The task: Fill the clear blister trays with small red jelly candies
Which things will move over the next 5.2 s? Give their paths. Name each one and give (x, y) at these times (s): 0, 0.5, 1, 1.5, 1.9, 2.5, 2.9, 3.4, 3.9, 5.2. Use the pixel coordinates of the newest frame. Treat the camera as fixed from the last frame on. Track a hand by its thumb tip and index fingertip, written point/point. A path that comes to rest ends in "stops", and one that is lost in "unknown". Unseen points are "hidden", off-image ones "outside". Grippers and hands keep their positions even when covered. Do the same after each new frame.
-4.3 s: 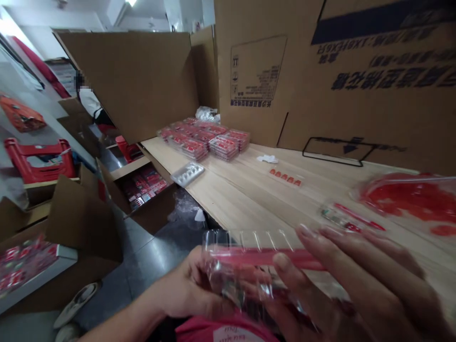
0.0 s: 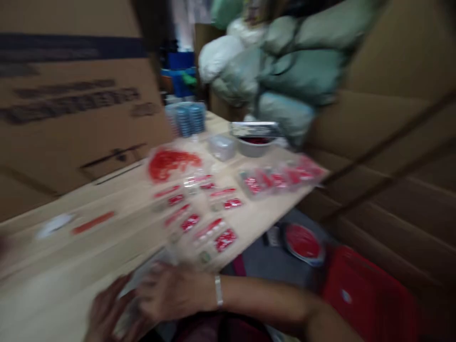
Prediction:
gray molded tray: (145, 288) (149, 290) (153, 292) (150, 294) (148, 301) (146, 296) (148, 295) (153, 288) (154, 289) (161, 291)
clear blister tray: hidden (101, 266) (86, 281) stops
left hand: (132, 311)/(140, 301) (86, 286)/(98, 277) (144, 330)/(133, 301) (144, 335)/(132, 304) (141, 338)/(132, 305) (71, 335)/(75, 321) (148, 323)/(139, 307) (151, 322)/(138, 304) (151, 318)/(140, 303) outside/(138, 331)
right hand: (141, 312)/(149, 306) (159, 314)/(159, 305) (161, 309)/(162, 303) (162, 307)/(163, 307) (160, 306)/(161, 306) (161, 310)/(160, 308) (157, 310)/(158, 311) (161, 308)/(161, 304) (155, 311)/(160, 305) (153, 282)/(150, 293)

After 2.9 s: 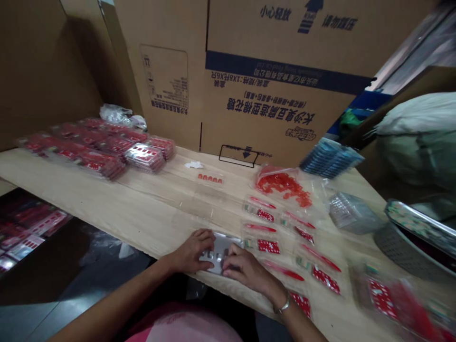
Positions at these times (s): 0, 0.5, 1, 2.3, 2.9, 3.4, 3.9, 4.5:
gray molded tray: (219, 255) (218, 253) (217, 254) (217, 259) (193, 284) (196, 273) (196, 274) (192, 275)
clear blister tray: hidden hidden hidden (226, 249) (205, 235) (209, 233) stops
left hand: (214, 272)/(214, 255) (214, 274)/(213, 253) (213, 271)/(213, 253) (198, 281)/(206, 268) (169, 304)/(185, 286) (174, 299)/(197, 278) (176, 298)/(197, 278) (174, 280)/(173, 267)
right hand: (223, 273)/(223, 274) (225, 275)/(224, 272) (221, 272)/(224, 271) (253, 262)/(251, 267) (208, 251)/(206, 249) (202, 313)/(207, 288) (206, 309)/(206, 289) (203, 302)/(204, 300)

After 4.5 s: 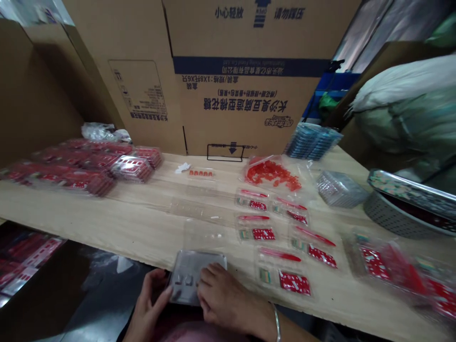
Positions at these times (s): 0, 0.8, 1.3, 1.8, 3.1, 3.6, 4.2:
gray molded tray: (197, 278) (151, 248) (124, 230) stops
clear blister tray: (194, 210) (194, 210) (188, 200) hidden hidden hidden hidden
handful of red jelly candies: (242, 257) (225, 189) stops
right hand: (200, 300)/(202, 297) (216, 282)/(218, 281) (209, 276)/(214, 275) unknown

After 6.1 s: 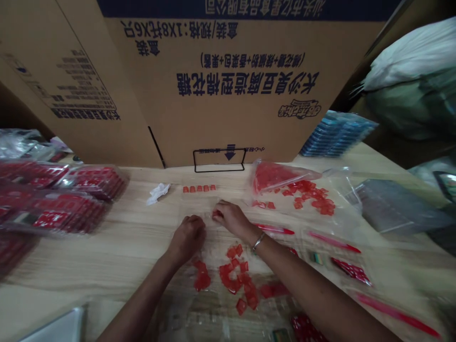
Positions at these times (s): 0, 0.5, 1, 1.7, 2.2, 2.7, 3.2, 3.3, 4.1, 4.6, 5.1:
small red jelly candy: hidden hidden hidden (216, 252) (212, 243) (209, 214) stops
left hand: (200, 233)/(206, 235) (201, 235)/(207, 233) (230, 247)/(229, 236) (220, 259)/(219, 251) (208, 241)/(208, 237) (196, 232)/(201, 236) (195, 232)/(201, 236) (199, 236)/(205, 238) (227, 266)/(231, 265) (230, 261)/(232, 256) (227, 265)/(222, 256)
right hand: (216, 218)/(214, 219) (258, 210)/(253, 215) (250, 228)/(250, 231) (220, 256)/(221, 260) (211, 241)/(215, 241) (210, 215)/(207, 217) (212, 218)/(210, 221) (217, 225)/(215, 230) (238, 256)/(232, 258) (237, 257)/(233, 255) (234, 264)/(228, 268)

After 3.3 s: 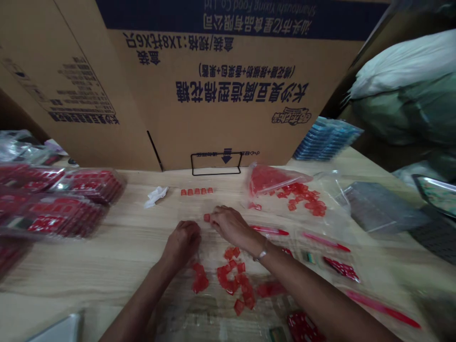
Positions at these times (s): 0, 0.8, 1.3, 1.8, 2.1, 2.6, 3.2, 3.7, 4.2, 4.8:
small red jelly candy: hidden hidden (227, 253) (222, 260) (222, 258) (221, 263) (222, 264) (223, 264) (224, 267) (221, 263)
left hand: (197, 237)/(203, 239) (225, 266)/(229, 265) (229, 261)/(230, 255) (225, 264)/(221, 255) (224, 260)/(217, 260) (228, 275)/(224, 270) (224, 276)/(225, 279) (225, 275)/(221, 277) (225, 279)/(229, 279) (226, 269)/(217, 268)
right hand: (215, 226)/(213, 231) (236, 256)/(230, 259) (235, 257)/(231, 254) (232, 264)/(226, 267) (226, 264)/(228, 266) (227, 277)/(226, 279) (222, 269)/(225, 276) (228, 279)/(229, 282) (230, 286)/(227, 290) (223, 275)/(220, 283)

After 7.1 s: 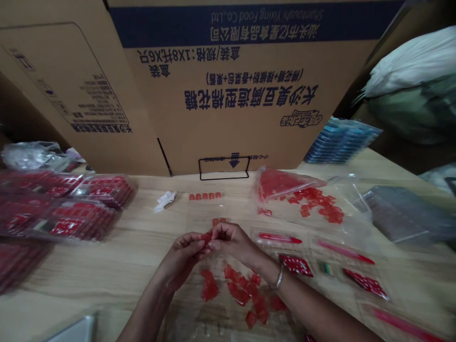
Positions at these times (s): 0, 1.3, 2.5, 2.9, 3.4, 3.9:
small red jelly candy: (208, 237) (208, 223) stops
small red jelly candy: hidden hidden (229, 283) (228, 283) (218, 262) (212, 264)
left hand: (208, 241)/(205, 241) (219, 273)/(228, 273) (231, 287)/(227, 287) (205, 310)/(194, 313) (208, 275)/(204, 274) (213, 271)/(209, 270)
right hand: (208, 247)/(214, 242) (253, 260)/(248, 267) (231, 283)/(225, 286) (233, 268)/(234, 272) (222, 263)/(218, 264) (211, 266)/(215, 258)

